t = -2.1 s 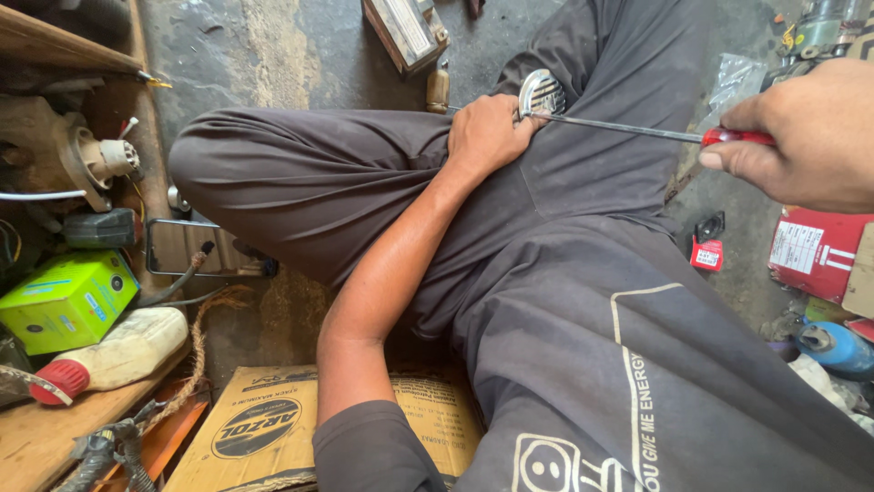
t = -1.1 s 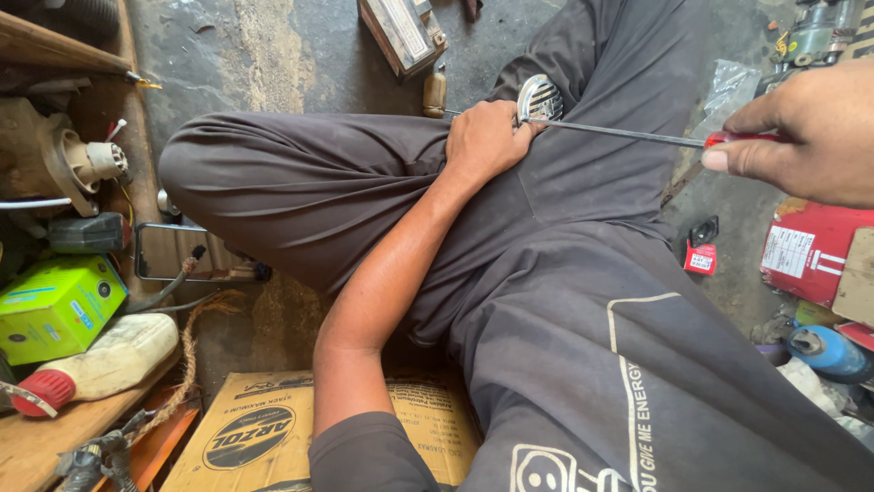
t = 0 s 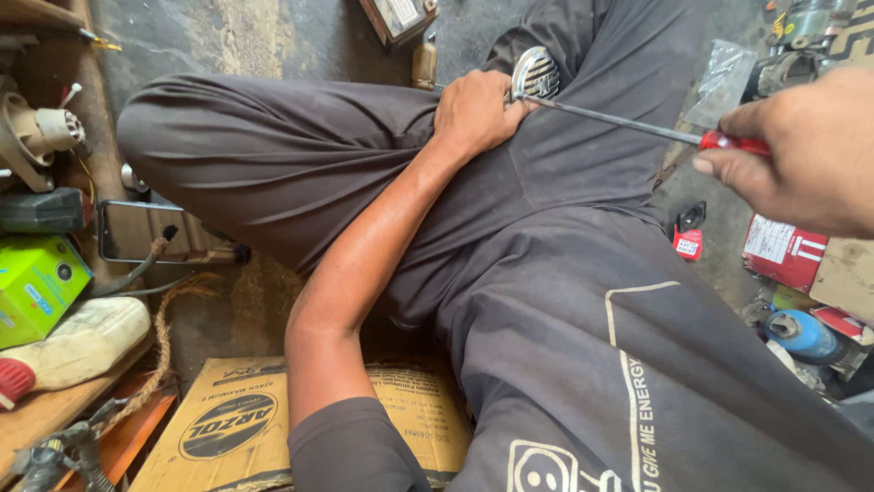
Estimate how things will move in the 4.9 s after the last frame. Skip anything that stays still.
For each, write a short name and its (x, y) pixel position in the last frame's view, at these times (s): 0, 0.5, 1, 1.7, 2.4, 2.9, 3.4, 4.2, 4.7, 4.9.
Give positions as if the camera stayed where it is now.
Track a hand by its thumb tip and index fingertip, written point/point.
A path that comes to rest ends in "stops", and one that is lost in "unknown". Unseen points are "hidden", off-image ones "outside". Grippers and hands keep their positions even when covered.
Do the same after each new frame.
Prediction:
long red-handled screwdriver: (666, 133) (680, 118) (680, 114) (680, 107) (684, 92) (694, 111) (690, 99) (708, 103) (703, 79) (697, 87)
round horn with chrome grille: (537, 75) (539, 76) (542, 72) (536, 76) (539, 78) (537, 76) (541, 70) (549, 66) stops
small steel spanner: (508, 97) (511, 98) (516, 94) (509, 98) (510, 100) (512, 97) (512, 92) (520, 88) stops
left hand: (540, 102)/(515, 98) (540, 103)/(519, 98) (544, 100)/(513, 100) (538, 105)/(514, 100) (539, 106)/(513, 103) (540, 102)/(513, 102) (543, 95)/(515, 94) stops
right hand: (705, 169)/(730, 137) (746, 147)/(761, 103) unknown

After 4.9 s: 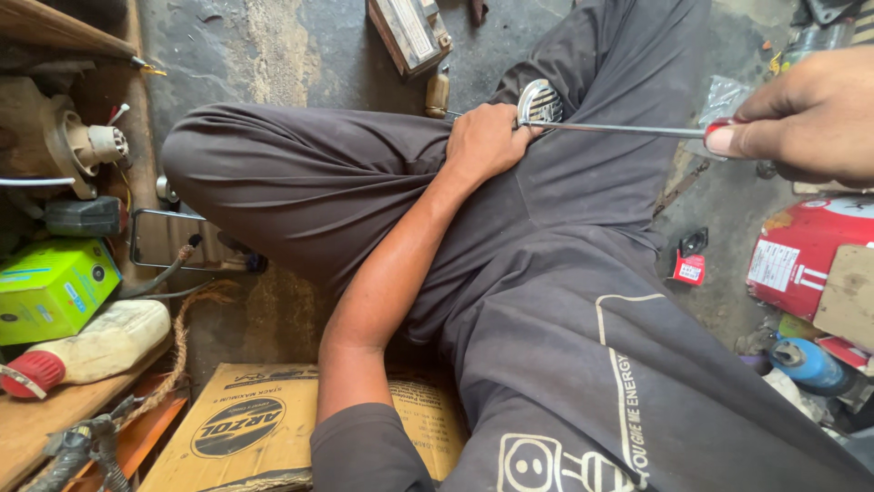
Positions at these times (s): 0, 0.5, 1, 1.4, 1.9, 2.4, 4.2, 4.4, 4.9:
long red-handled screwdriver: (672, 131) (692, 145) (692, 149) (681, 134) (681, 123) (698, 121) (721, 121) (785, 99) outside
round horn with chrome grille: (541, 104) (542, 105) (544, 105) (545, 106) (542, 109) (545, 104) (567, 98) (600, 83) (630, 68)
small steel spanner: (516, 124) (520, 125) (522, 123) (520, 126) (516, 126) (521, 125) (541, 118) (570, 107) (600, 90)
left hand: (541, 128)/(518, 127) (545, 127)/(525, 126) (547, 125)/(524, 127) (547, 131)/(521, 127) (545, 130)/(518, 129) (547, 127)/(520, 127) (573, 122)/(544, 119) (605, 109)/(571, 111) (639, 91)/(601, 93)
right hand: (714, 147)/(735, 151) (742, 160)/(745, 173) (738, 163)/(747, 179) (717, 151)/(745, 155) (733, 147)/(756, 102) (772, 154)/(762, 101) (851, 155)/(846, 142) outside outside

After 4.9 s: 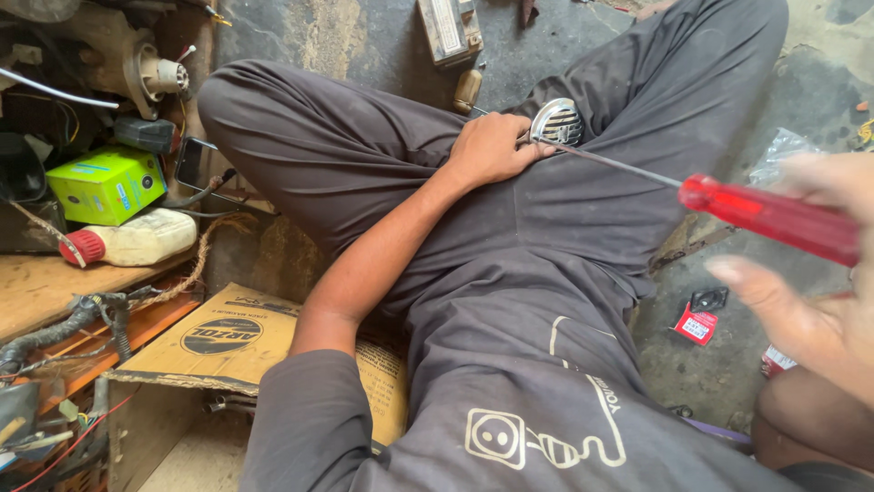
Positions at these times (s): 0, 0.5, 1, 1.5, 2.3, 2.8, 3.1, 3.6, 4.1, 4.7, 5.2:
long red-handled screwdriver: (676, 184) (666, 179) (710, 165) (730, 157) (779, 148) (708, 125) (712, 117) (695, 108) (651, 86) (619, 79) (629, 64)
round horn with chrome grille: (556, 124) (560, 112) (574, 109) (582, 97) (570, 98) (577, 87) (588, 69) (583, 72) (572, 49) (550, 47) (563, 9)
small steel spanner: (523, 139) (527, 124) (536, 120) (533, 103) (522, 108) (529, 94) (536, 82) (520, 57) hidden hidden hidden
left hand: (554, 150)/(530, 141) (558, 139)/(525, 129) (549, 129)/(537, 120) (549, 102)/(551, 82) (546, 116)/(533, 100) (549, 98)/(544, 84) (558, 81)/(561, 59) (561, 82)/(551, 70) (520, 19)/(514, 9) (551, 58)/(536, 46) (539, 46)/(540, 32)
right hand: (735, 249)/(782, 194) (630, 164)/(657, 140) (655, 126)/(674, 119) (688, 107)/(702, 99) (769, 93)/(752, 111) (684, 81)/(694, 81) (690, 78)/(699, 79) (667, 74)/(683, 67) (627, 64)/(637, 54) (596, 59)/(605, 52) (596, 53)/(601, 30)

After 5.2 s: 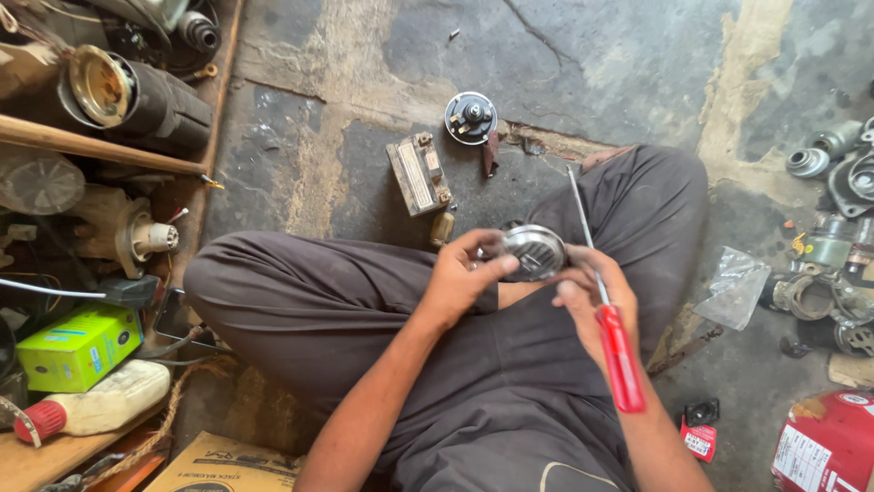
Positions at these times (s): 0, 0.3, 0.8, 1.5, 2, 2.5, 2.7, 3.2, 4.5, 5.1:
long red-handled screwdriver: (601, 290) (601, 279) (599, 287) (584, 286) (565, 293) (567, 312) (579, 328) (720, 414) outside outside
round horn with chrome grille: (531, 253) (541, 271) (544, 284) (533, 290) (522, 301) (531, 327) (530, 323) (522, 324) (501, 336) (503, 347)
small steel spanner: hidden (468, 295) hidden hidden hidden hidden hidden hidden (475, 331) (473, 339)
left hand: (511, 263)/(510, 243) (485, 259)/(503, 241) (467, 245)/(470, 249) (500, 275)/(507, 264) (488, 289)/(493, 286) (508, 318)/(498, 308) (504, 306)/(496, 298) (507, 319)/(498, 309) (491, 341)/(480, 330) (496, 352)/(477, 338)
right hand: (567, 279)/(569, 253) (563, 261)/(560, 245) (566, 273)/(563, 256) (551, 270)/(544, 260) (534, 281)/(531, 271) (541, 299)/(544, 283) (552, 311)/(562, 290) (806, 454)/(805, 430) outside outside

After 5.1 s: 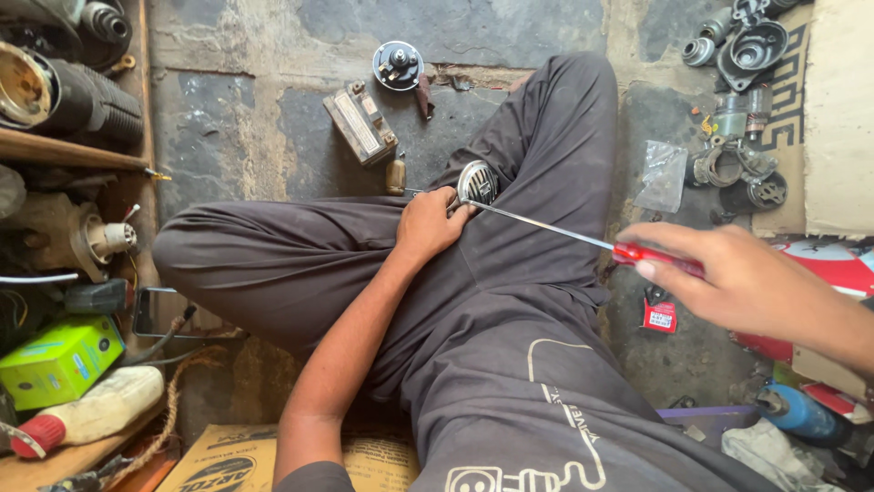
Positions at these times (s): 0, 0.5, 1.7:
long red-handled screwdriver: (598, 242) (564, 239) (507, 271)
round horn with chrome grille: (477, 183) (469, 192) (449, 203)
small steel spanner: (452, 204) (444, 210) (426, 218)
left hand: (474, 207)/(455, 205) (469, 215)/(443, 215) (448, 222)/(427, 220)
right hand: (642, 272)/(621, 240) (587, 259)/(580, 236) (524, 292)/(533, 282)

